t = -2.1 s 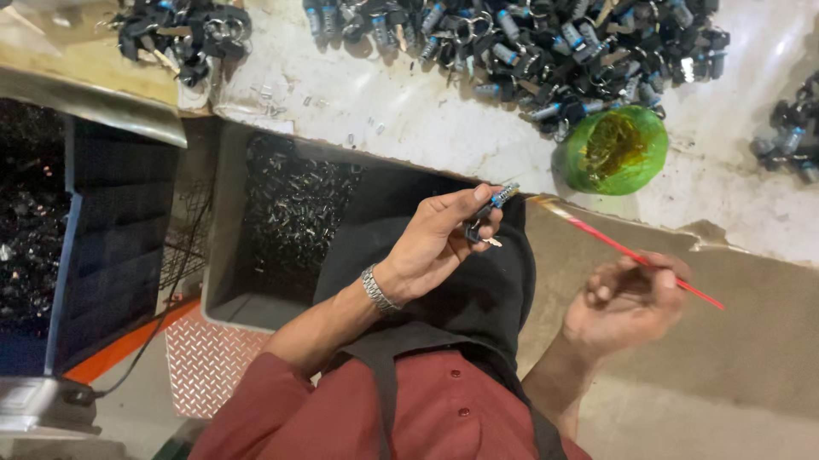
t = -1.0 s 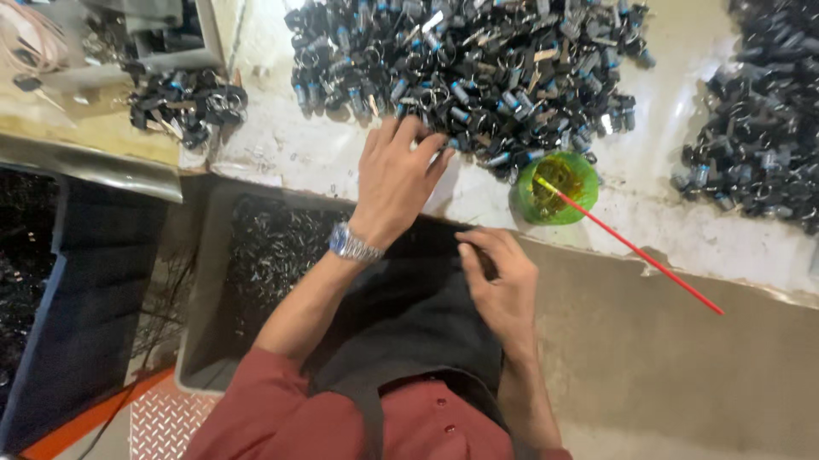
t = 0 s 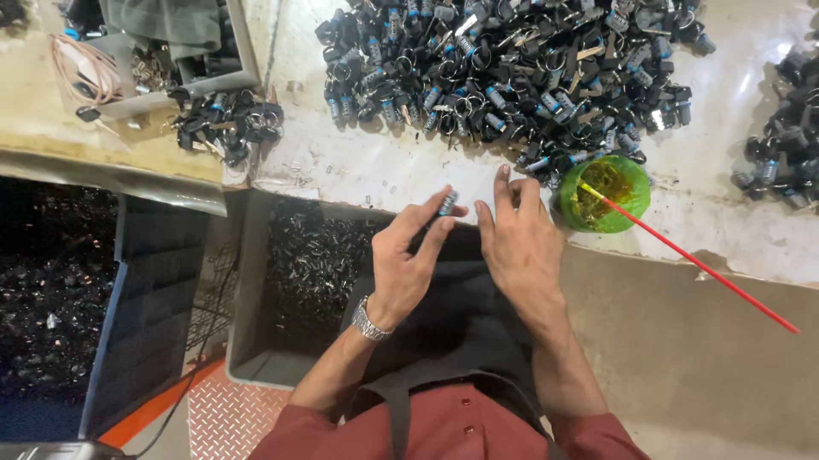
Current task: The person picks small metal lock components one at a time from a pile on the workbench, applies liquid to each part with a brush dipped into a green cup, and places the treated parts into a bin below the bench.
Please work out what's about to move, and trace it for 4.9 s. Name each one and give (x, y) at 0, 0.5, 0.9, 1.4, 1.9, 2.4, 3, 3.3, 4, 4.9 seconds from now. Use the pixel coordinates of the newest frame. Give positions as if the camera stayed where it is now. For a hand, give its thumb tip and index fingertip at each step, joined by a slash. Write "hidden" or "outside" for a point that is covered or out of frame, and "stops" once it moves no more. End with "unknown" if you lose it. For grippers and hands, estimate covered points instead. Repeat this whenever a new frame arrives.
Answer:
red-handled paintbrush: (688, 257) (688, 257) (688, 257) (688, 257) (694, 273) (616, 272) (653, 233) (672, 251) stops
blue-banded lock cylinder with keys: (445, 207) (470, 234) (489, 255) (495, 260) (480, 241) (494, 244) hidden hidden hidden hidden
blue-banded lock cylinder with keys: hidden hidden hidden hidden hidden hidden hidden hidden (396, 193) (480, 238)
left hand: (447, 219)/(444, 185) (469, 249)/(467, 218) (488, 271)/(488, 239) (486, 272)/(490, 245) (482, 255)/(479, 222) (497, 255)/(494, 225) (441, 190)/(435, 167) (428, 135)/(416, 119) (382, 179)/(397, 178) (479, 253)/(475, 226)
right hand: (479, 204)/(500, 167) (495, 251)/(496, 243) (503, 251)/(511, 244) (566, 255)/(570, 251) (728, 291)/(683, 280) (654, 285)/(628, 279) (660, 264)/(660, 256) (540, 257)/(527, 254) (444, 193)/(446, 164) (495, 232)/(505, 226)

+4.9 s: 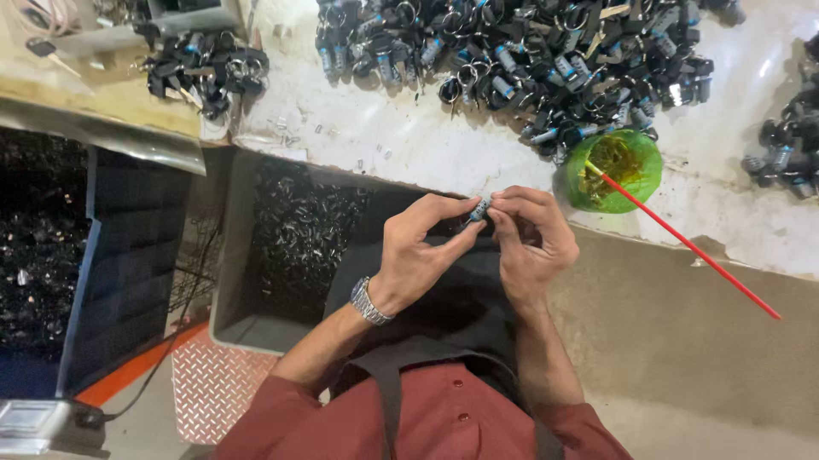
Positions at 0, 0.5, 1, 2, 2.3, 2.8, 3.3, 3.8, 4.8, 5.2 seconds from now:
red-handled paintbrush: (682, 239) (682, 239) (689, 257) (610, 251) (707, 235) (624, 229) stops
blue-banded lock cylinder with keys: (477, 212) (486, 215) (480, 213) (486, 215) (384, 193) hidden hidden hidden hidden hidden
blue-banded lock cylinder with keys: hidden hidden hidden hidden hidden hidden hidden hidden (471, 188) (499, 210)
left hand: (476, 228)/(473, 199) (474, 229)/(479, 203) (477, 224)/(480, 196) (489, 229)/(484, 200) (391, 206)/(380, 182) (454, 85)/(465, 37) (384, 99)/(362, 53) (406, 134)/(403, 104) (458, 197)/(476, 183) (478, 207)/(495, 207)
right hand: (493, 207)/(504, 201) (491, 219)/(510, 216) (679, 258)/(661, 241) (643, 269)/(614, 260) (707, 269)/(667, 256) (577, 249)/(582, 243) (462, 160)/(479, 119) (448, 189)/(476, 136) (514, 214)/(517, 212) (516, 209)/(519, 207)

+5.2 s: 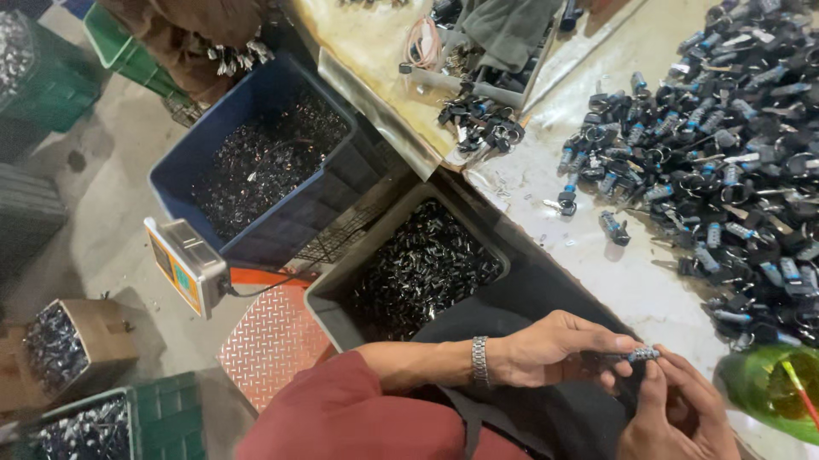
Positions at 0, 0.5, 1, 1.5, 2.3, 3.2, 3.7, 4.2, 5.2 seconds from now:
red-handled paintbrush: (809, 406) (809, 406) (809, 406) (779, 452) outside outside stops
blue-banded lock cylinder with keys: (637, 355) (635, 370) (641, 358) (626, 346) (543, 270) hidden hidden hidden hidden
blue-banded lock cylinder with keys: (614, 227) (614, 227) (614, 227) (614, 227) (614, 227) (574, 243) (579, 277) (600, 300) (613, 352)
left hand: (618, 339)/(634, 350) (616, 373)/(626, 364) (626, 374)/(640, 346) (616, 357)/(629, 329) (538, 289)/(551, 263) (572, 250)/(570, 231) (574, 283)/(599, 273) (584, 315)/(593, 290) (591, 351)/(602, 350)
right hand: (657, 366)/(661, 366) (642, 383)/(651, 373) outside outside outside (586, 305)/(619, 277) (630, 311)/(636, 304) (627, 309)/(640, 307) (619, 366)/(635, 363)

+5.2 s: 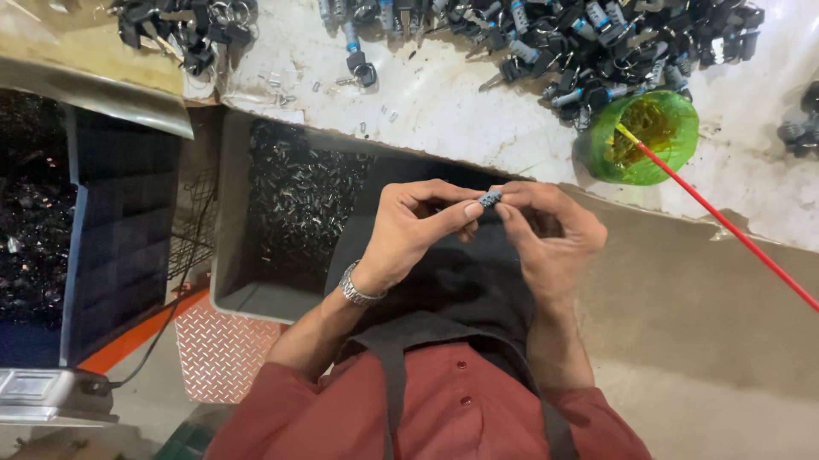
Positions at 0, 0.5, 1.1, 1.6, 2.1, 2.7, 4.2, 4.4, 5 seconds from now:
red-handled paintbrush: (723, 221) (723, 221) (731, 246) (630, 227) (699, 202) (716, 217) (716, 217) (716, 217) (722, 229)
blue-banded lock cylinder with keys: (488, 201) (497, 208) (484, 201) (501, 192) hidden hidden hidden hidden hidden
blue-banded lock cylinder with keys: (357, 57) (357, 57) (357, 57) (357, 57) (357, 57) (331, 81) (477, 192) (482, 188) (492, 196)
left hand: (471, 208)/(481, 199) (481, 217)/(489, 206) (467, 196)/(480, 199) (479, 185)/(498, 194) (353, 172)/(351, 165) (348, 90)/(334, 73) (471, 208)/(469, 176) (470, 207)/(474, 183) (485, 211)/(484, 180)
right hand: (500, 206)/(510, 196) (508, 214)/(524, 209) (752, 264)/(716, 236) (683, 240)/(641, 231) (715, 214)/(702, 203) (467, 140)/(496, 97) (492, 190)/(501, 180) (493, 195)/(504, 185) (743, 248)/(717, 226)

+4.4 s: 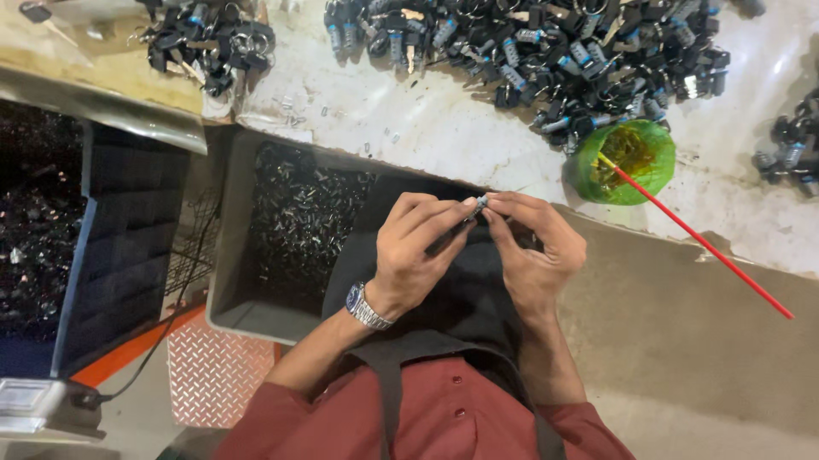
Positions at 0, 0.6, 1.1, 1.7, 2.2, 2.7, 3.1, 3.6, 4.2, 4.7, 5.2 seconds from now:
red-handled paintbrush: (695, 235) (701, 246) (627, 249) (688, 230) (698, 241) (698, 241) (698, 241) (698, 241) (698, 241) (699, 259) (613, 256)
blue-banded lock cylinder with keys: (477, 206) (486, 213) (500, 207) hidden hidden hidden hidden hidden hidden hidden hidden
blue-banded lock cylinder with keys: (397, 47) (397, 47) (397, 47) (397, 47) (381, 48) (384, 144) (471, 191) (501, 214) (504, 215) (498, 199) (513, 204)
left hand: (466, 224)/(469, 200) (480, 227)/(479, 198) (494, 222)/(492, 194) (398, 196)/(395, 176) (388, 51)/(370, 40) (381, 140)/(396, 132) (466, 205)/(469, 173) (489, 230)/(497, 201) (491, 226)/(497, 200) (487, 214)/(503, 178) (505, 217)/(507, 192)
right hand: (488, 213)/(498, 204) (723, 266)/(698, 245) (681, 272)/(646, 260) (703, 236)/(679, 225) (505, 204)/(507, 193) (442, 190)/(445, 149) (513, 221)/(515, 212) (507, 218)/(521, 215) (564, 218)/(573, 218) (718, 272)/(691, 248) (640, 268)/(620, 252)

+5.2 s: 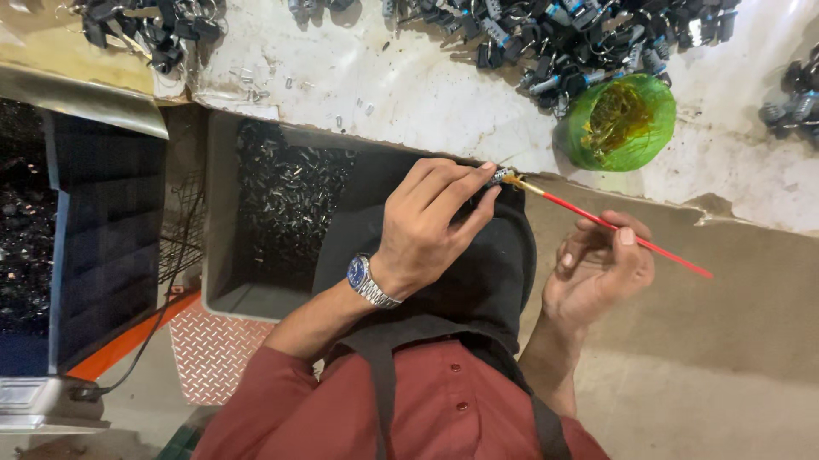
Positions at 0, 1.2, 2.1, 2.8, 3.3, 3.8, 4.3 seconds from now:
red-handled paintbrush: (608, 226) (691, 207) stops
blue-banded lock cylinder with keys: (499, 176) (476, 177) (481, 186) (299, 209) (464, 211) (408, 158) (394, 145)
left hand: (492, 190)/(491, 163) (471, 200)/(476, 175) (472, 206)/(482, 186) (307, 218)/(264, 205) (446, 217)/(449, 191) (398, 150)/(412, 155) (421, 129)/(430, 124)
right hand: (636, 237)/(616, 220) (496, 200)/(516, 175) (496, 211)/(512, 205) (365, 220)/(359, 190) (465, 226)/(478, 206) outside outside

